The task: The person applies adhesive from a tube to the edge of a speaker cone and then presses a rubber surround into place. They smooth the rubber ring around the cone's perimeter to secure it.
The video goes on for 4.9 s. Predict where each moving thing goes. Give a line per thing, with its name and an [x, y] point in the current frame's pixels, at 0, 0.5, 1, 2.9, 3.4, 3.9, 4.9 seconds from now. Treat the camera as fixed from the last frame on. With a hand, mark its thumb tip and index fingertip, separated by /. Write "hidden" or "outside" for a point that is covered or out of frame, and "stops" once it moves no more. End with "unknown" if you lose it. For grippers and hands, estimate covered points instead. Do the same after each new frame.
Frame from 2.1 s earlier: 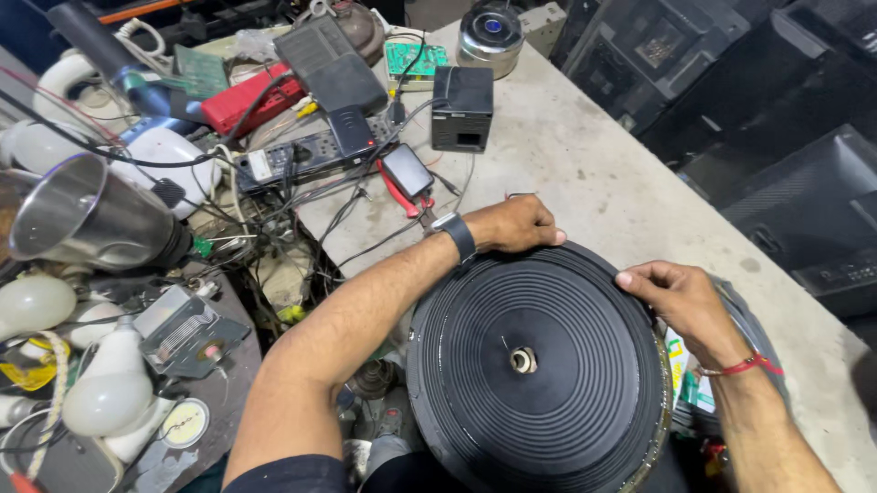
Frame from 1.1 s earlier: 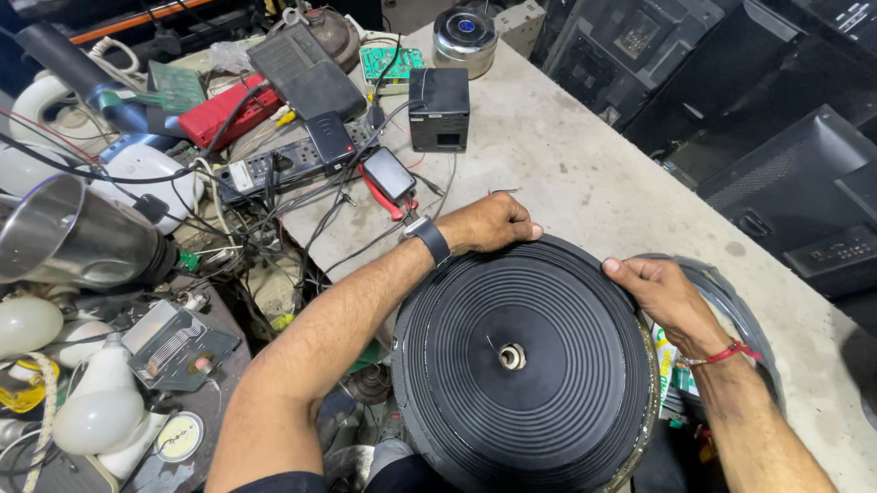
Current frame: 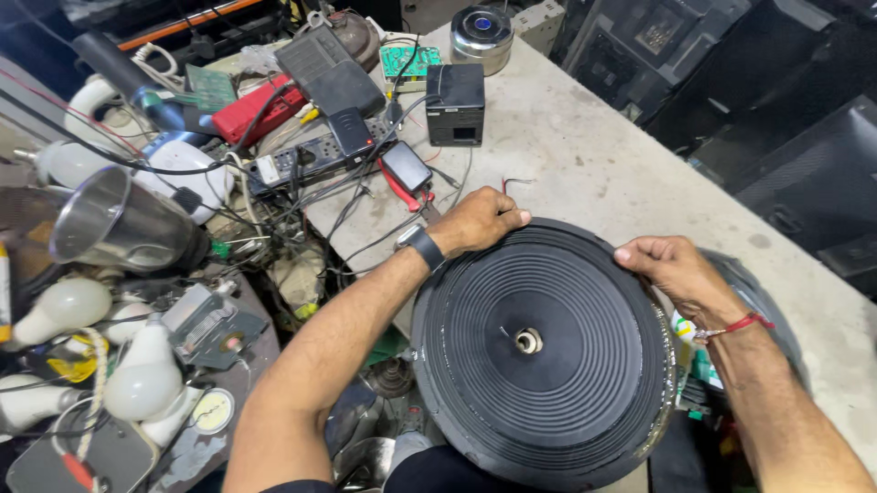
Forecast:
large black ribbed speaker: [532, 344] [536, 340] [536, 340] [536, 340] [536, 340] [536, 340] [552, 353]
curved black rubber gasket strip: hidden hidden hidden outside outside outside [704, 312]
left hand: [523, 215]/[502, 233] [520, 179]/[502, 110] [465, 86]/[479, 106] [436, 339]/[425, 331] [667, 383]/[683, 345] [781, 362]/[787, 343] [666, 270]/[659, 261]
right hand: [615, 255]/[608, 263] [698, 274]/[711, 246] [755, 354]/[741, 331] outside outside [868, 424]/outside [706, 319]/[703, 302]

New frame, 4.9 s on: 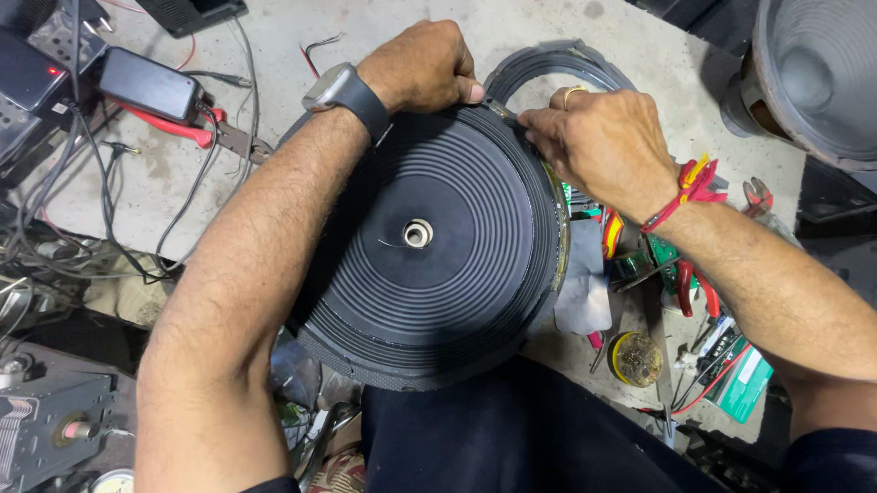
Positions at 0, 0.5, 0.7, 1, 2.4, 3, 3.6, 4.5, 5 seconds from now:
curved black rubber gasket strip: [528, 129] [512, 117] [513, 117] [510, 113] [475, 103] [443, 95] [442, 99] [442, 101] [456, 103]
left hand: [480, 95]/[469, 86] [472, 98]/[457, 91] [466, 91]/[448, 88] [459, 91]/[440, 90] [426, 90]/[405, 100] [423, 89]/[405, 103] [434, 91]/[420, 98] [373, 102]/[351, 104] [420, 92]/[399, 94]
right hand: [532, 136]/[523, 118] [522, 118]/[534, 112] [526, 112]/[539, 110] [525, 108]/[541, 111] [482, 109]/[496, 100] [455, 103]/[462, 96] [453, 108]/[464, 100] [493, 125]/[482, 104] [492, 123]/[484, 102]

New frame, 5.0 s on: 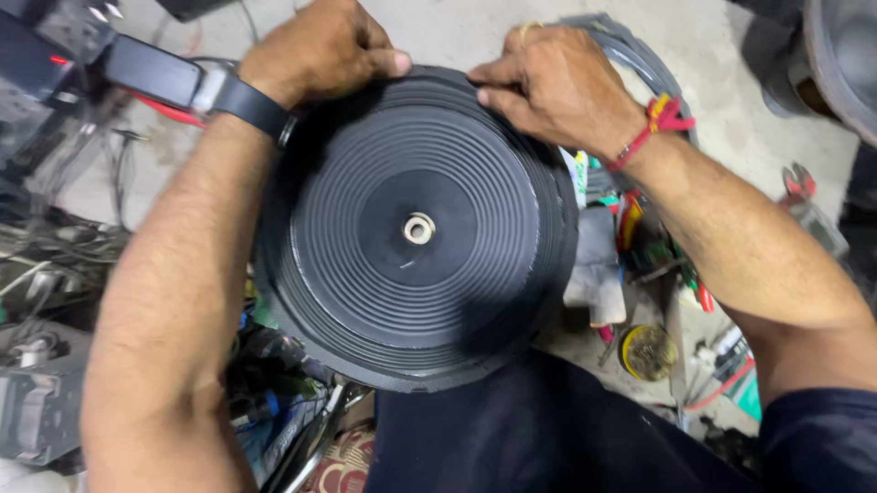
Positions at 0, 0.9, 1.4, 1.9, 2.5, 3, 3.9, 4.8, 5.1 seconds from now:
large black ribbed speaker: [418, 230] [423, 227] [421, 227] [416, 219] [409, 208] [406, 214] [414, 226] [402, 218] [397, 221]
curved black rubber gasket strip: [445, 77] [409, 77] [388, 71] [444, 66] [437, 57] [430, 63] [351, 83] hidden hidden
left hand: [408, 65]/[389, 68] [316, 104]/[303, 137] [338, 70]/[329, 52] [436, 67]/[438, 52] [420, 55]/[427, 48] [408, 61]/[419, 53] [294, 47]/[286, 86] [331, 59]/[303, 102] [327, 64]/[299, 108]
right hand: [482, 98]/[475, 75] [506, 109]/[501, 67] [465, 81]/[458, 57] [458, 76]/[459, 58] [456, 65]/[457, 53] [442, 63]/[446, 45] [405, 55]/[405, 50] [374, 59]/[381, 71] [365, 59]/[374, 75]

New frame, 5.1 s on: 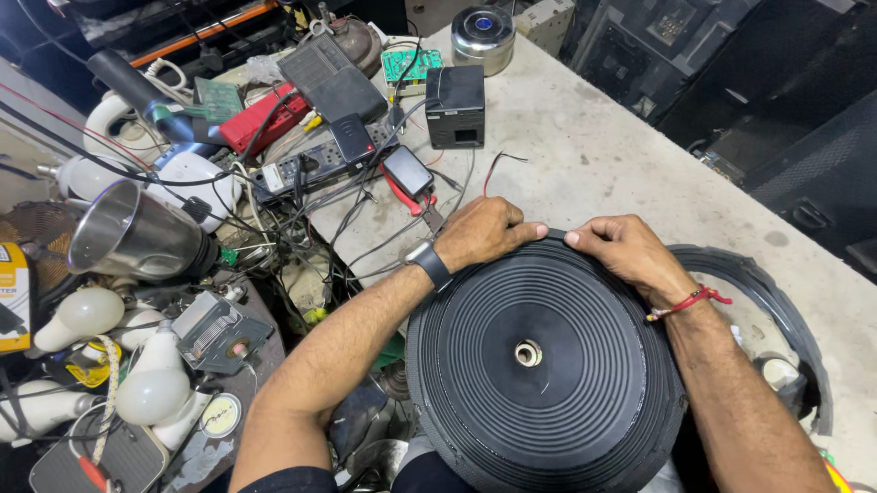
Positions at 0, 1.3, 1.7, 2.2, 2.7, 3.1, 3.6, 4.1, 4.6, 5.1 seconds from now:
large black ribbed speaker: [532, 356] [535, 360] [531, 367] [531, 361] [522, 372] [530, 366] [534, 380] stops
left hand: [546, 229]/[508, 243] [542, 231]/[509, 246] [537, 233]/[510, 245] [527, 218]/[510, 225] [499, 376]/[452, 283] [519, 380]/[453, 281] [513, 386]/[459, 274] [545, 469]/[488, 339] outside/[517, 395] outside/[507, 364]
right hand: [571, 235]/[569, 246] [554, 218]/[578, 260] [550, 232]/[548, 254] [546, 231]/[560, 256] [593, 355]/[587, 249] [575, 342]/[567, 247] [575, 346]/[587, 259] [552, 272]/[540, 218] [463, 238]/[511, 262] [544, 218]/[573, 249]

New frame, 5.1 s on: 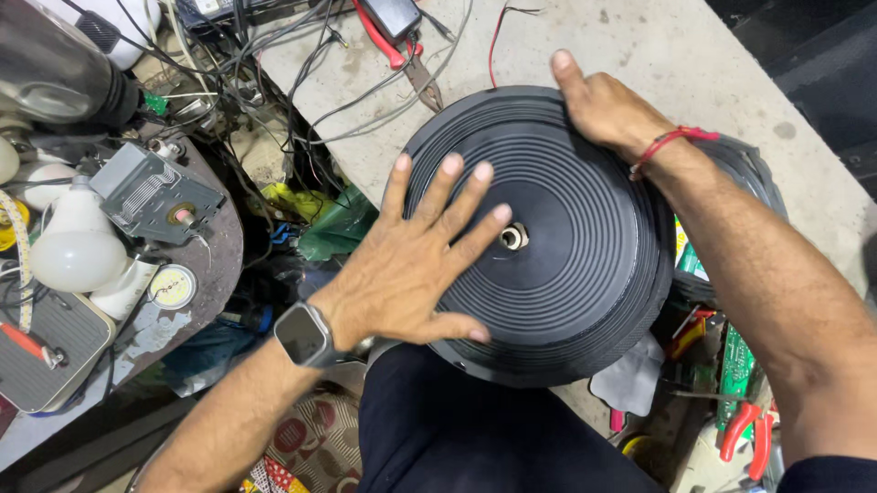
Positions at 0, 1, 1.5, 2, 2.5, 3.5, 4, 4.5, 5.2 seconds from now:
large black ribbed speaker: [515, 237] [527, 235] [526, 237] [534, 243] [534, 241] [531, 263] [524, 250] [506, 277] [527, 280]
left hand: [490, 338]/[502, 205] [530, 59]/[504, 73] [530, 59]/[501, 79] [532, 107]/[509, 88] [512, 269]/[482, 150] [489, 267]/[480, 208] [501, 292]/[466, 193] [411, 356]/[428, 297] [437, 355]/[451, 348]
right hand: [555, 56]/[574, 108] [546, 51]/[579, 106] [544, 53]/[575, 107] [604, 136]/[616, 122] [581, 250]/[620, 153] [626, 292]/[624, 224] [646, 233]/[665, 186] unknown

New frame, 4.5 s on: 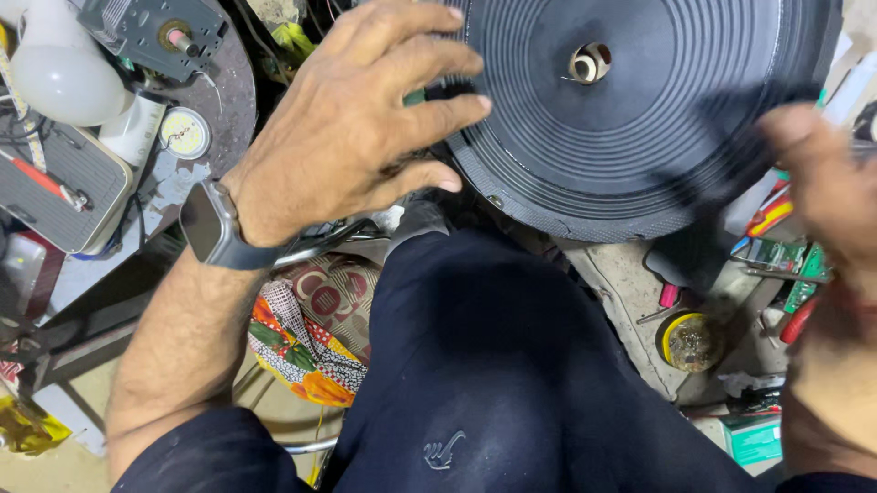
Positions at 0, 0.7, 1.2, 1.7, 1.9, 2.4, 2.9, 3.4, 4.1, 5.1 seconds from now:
large black ribbed speaker: [592, 64] [611, 82] [601, 77] [674, 90] [696, 103] [682, 103] [663, 104] [689, 104] stops
left hand: [453, 189]/[475, 106] [481, 194]/[500, 183] [500, 211]/[533, 199] [538, 218]/[562, 211] [533, 185]/[548, 180] [590, 253]/[623, 233] [526, 213]/[542, 202] [609, 251]/[628, 230] [562, 236]/[573, 207] [609, 264]/[632, 238]

